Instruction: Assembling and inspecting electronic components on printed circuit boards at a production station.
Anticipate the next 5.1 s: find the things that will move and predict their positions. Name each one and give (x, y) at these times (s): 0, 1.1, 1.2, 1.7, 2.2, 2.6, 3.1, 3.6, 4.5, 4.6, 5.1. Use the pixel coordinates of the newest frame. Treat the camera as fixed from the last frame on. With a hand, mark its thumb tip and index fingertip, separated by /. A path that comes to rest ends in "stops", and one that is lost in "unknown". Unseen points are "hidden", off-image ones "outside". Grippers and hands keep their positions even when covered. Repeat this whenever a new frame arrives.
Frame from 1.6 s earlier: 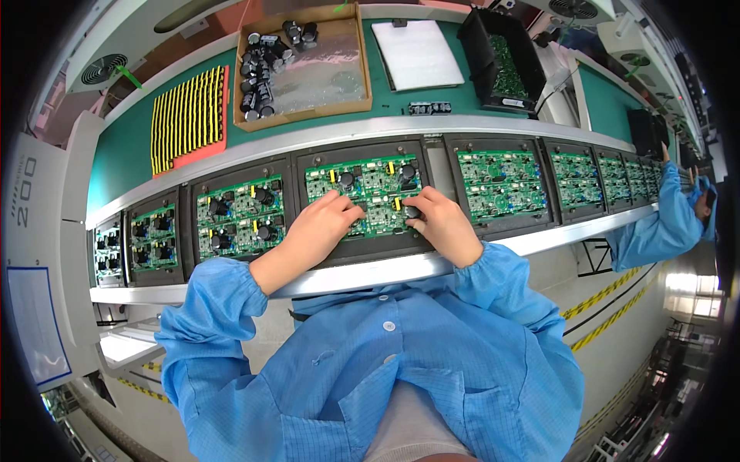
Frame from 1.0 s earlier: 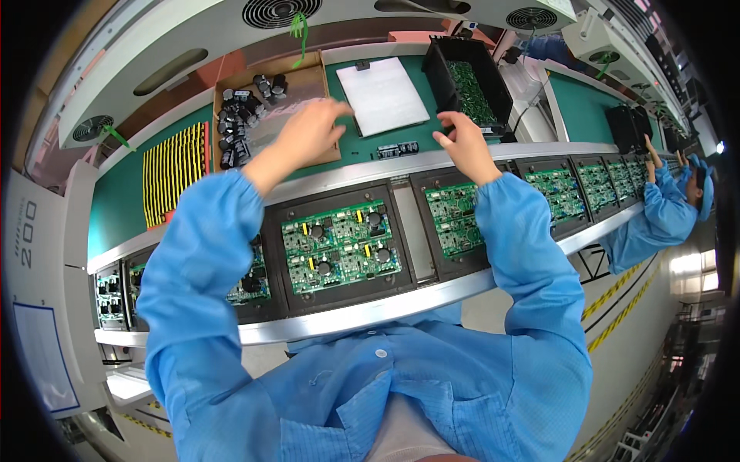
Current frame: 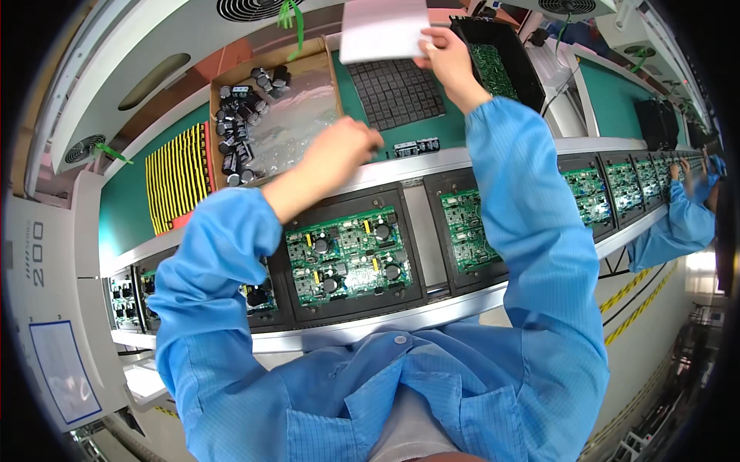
left hand: (363, 151)/(372, 141) (495, 94)/(493, 93) (462, 60)/(459, 63) (501, 69)/(499, 71) (474, 236)/(472, 227) (466, 243)/(476, 238) (462, 241)/(471, 239) (465, 242)/(467, 240) (465, 241)/(468, 239) (465, 240)/(467, 238) (471, 239)/(473, 238)
right hand: (415, 41)/(415, 32) (518, 95)/(518, 95) (490, 71)/(491, 74) (500, 74)/(494, 70) (551, 159)/(547, 156) (532, 230)/(533, 222) (531, 227)/(534, 217) (528, 226)/(532, 219) (541, 221)/(546, 214) (540, 220)/(545, 212) (525, 162)/(524, 148)

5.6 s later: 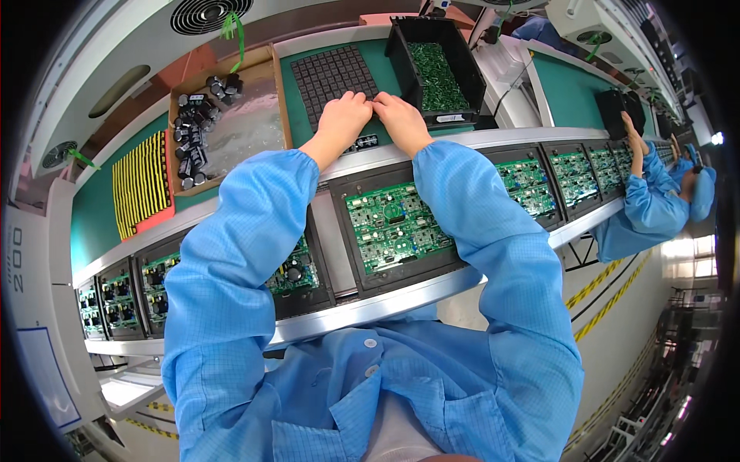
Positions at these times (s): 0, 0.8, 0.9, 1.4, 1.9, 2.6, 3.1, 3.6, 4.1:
black block component: hidden (387, 145) (393, 176) (401, 192) (408, 194) hidden hidden hidden hidden
black block component: hidden (458, 179) (458, 176) (452, 182) (454, 181) (462, 216) hidden hidden hidden
left hand: (360, 115)/(361, 109) (385, 151)/(389, 138) (389, 184)/(393, 171) (393, 198)/(400, 186) (399, 202)/(406, 190) (405, 232)/(402, 232) (370, 238)/(372, 231) (206, 266)/(205, 259) (140, 277)/(140, 273)
right hand: (378, 113)/(373, 106) (462, 186)/(456, 172) (460, 182)/(455, 168) (455, 186)/(450, 175) (459, 189)/(452, 176) (467, 222)/(463, 212) (473, 217)/(470, 212) (328, 248)/(280, 275) (244, 258)/(213, 277)

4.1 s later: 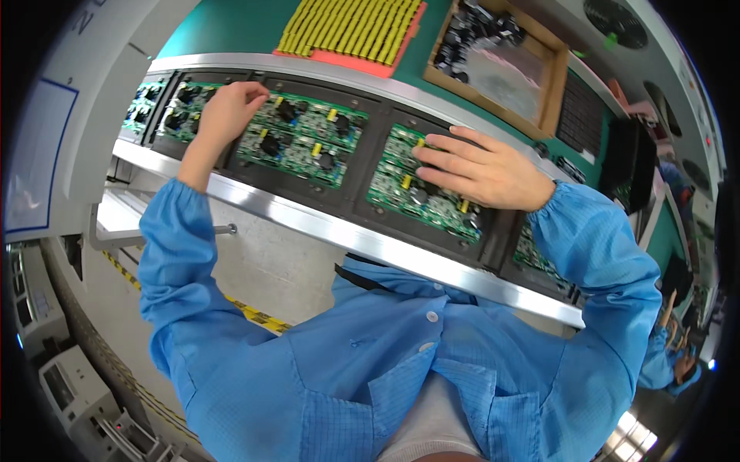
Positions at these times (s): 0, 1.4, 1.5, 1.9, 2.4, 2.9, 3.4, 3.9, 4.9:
yellow box capacitors: hidden (579, 142) (585, 164) (576, 234) (570, 232) (570, 258) stops
yellow box capacitors: hidden (288, 40) (285, 36) (506, 139) (536, 208) (539, 209) (530, 243) stops
left hand: (263, 98)/(264, 94) (280, 47)/(286, 32) (284, 41)/(289, 25) (502, 150)/(515, 137) (530, 214)/(540, 208) (536, 211)/(542, 205) (523, 247)/(532, 244) (521, 245)/(528, 243) (460, 52)/(458, 47)
right hand: (460, 177)/(423, 170) (577, 151)/(581, 133) (584, 173)/(589, 156) (572, 239)/(576, 228) (568, 236)/(572, 225) (566, 265)/(573, 249) (562, 266)/(568, 256) (588, 195)/(590, 182) (594, 188)/(596, 170)

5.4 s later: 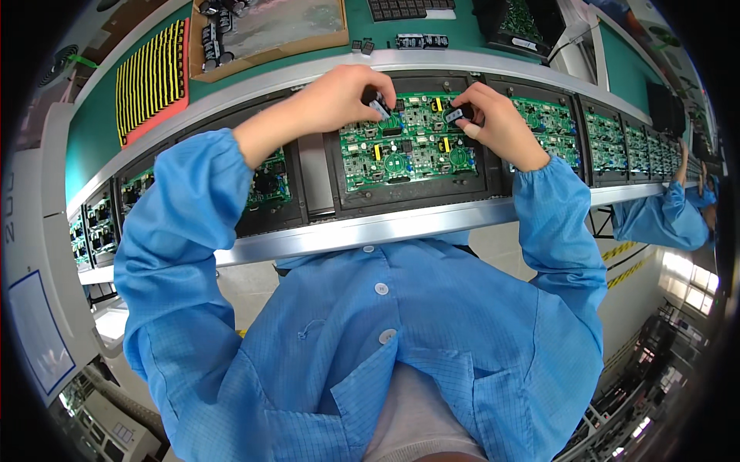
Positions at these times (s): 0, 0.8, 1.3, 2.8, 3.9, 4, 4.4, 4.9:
black cylindrical capacitor: (378, 106) (390, 119) hidden (386, 115) stops
left hand: (375, 112)/(384, 100) (383, 126)/(398, 113) (378, 127)/(394, 116) (382, 174)/(398, 155) (382, 163)/(400, 155) (384, 163)/(400, 155) (383, 171)/(399, 163) (524, 32)/(518, 29)
right hand: (461, 123)/(457, 105) (334, 11)/outside (225, 24)/(214, 17) (456, 166)/(460, 145) (556, 9)/outside (541, 2)/outside (531, 5)/(533, 1) (531, 19)/(532, 13)

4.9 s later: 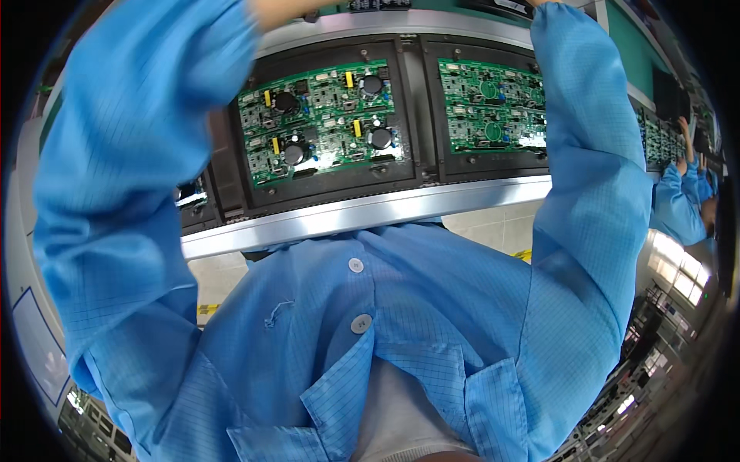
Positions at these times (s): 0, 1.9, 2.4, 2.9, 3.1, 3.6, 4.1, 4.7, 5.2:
left hand: outside (462, 121)/(465, 121) (459, 125)/(462, 124) (460, 130)/(461, 128) (462, 129)/(464, 127) (467, 126)/(470, 124) (460, 125)/(465, 124) (455, 122)/(466, 122) (453, 121)/(464, 122)
right hand: outside (571, 137)/(570, 121) (550, 139)/(554, 131) (539, 135)/(544, 126) (538, 134)/(544, 124) (539, 133)/(545, 121) (539, 128)/(545, 121) (553, 127)/(558, 120) (552, 125)/(557, 118)

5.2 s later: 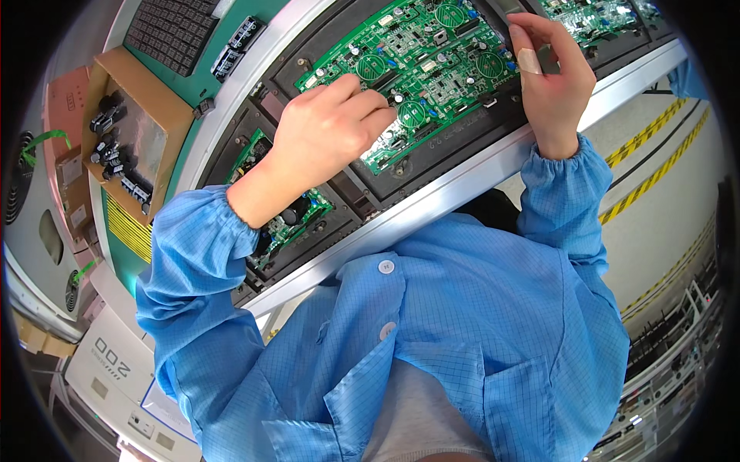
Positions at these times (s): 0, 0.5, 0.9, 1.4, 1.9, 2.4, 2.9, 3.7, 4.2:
black block component: hidden hidden hidden hidden hidden hidden (373, 18) (380, 26) (420, 65)
black block component: hidden hidden hidden hidden hidden hidden outside outside (499, 26)
left hand: (368, 123)/(382, 115) (363, 127)/(383, 114) (363, 126)/(382, 115) (373, 121)/(376, 117) (216, 30)/(201, 13) (218, 22)/(211, 19) (374, 29)/(375, 6) (373, 37)/(371, 12) (412, 66)/(428, 55)
right hand: (514, 32)/(513, 18) (513, 31)/(512, 18) (512, 31)/(511, 17) (504, 18)/(501, 5) (222, 5)/(199, 6) outside outside outside (511, 35)/(499, 20)

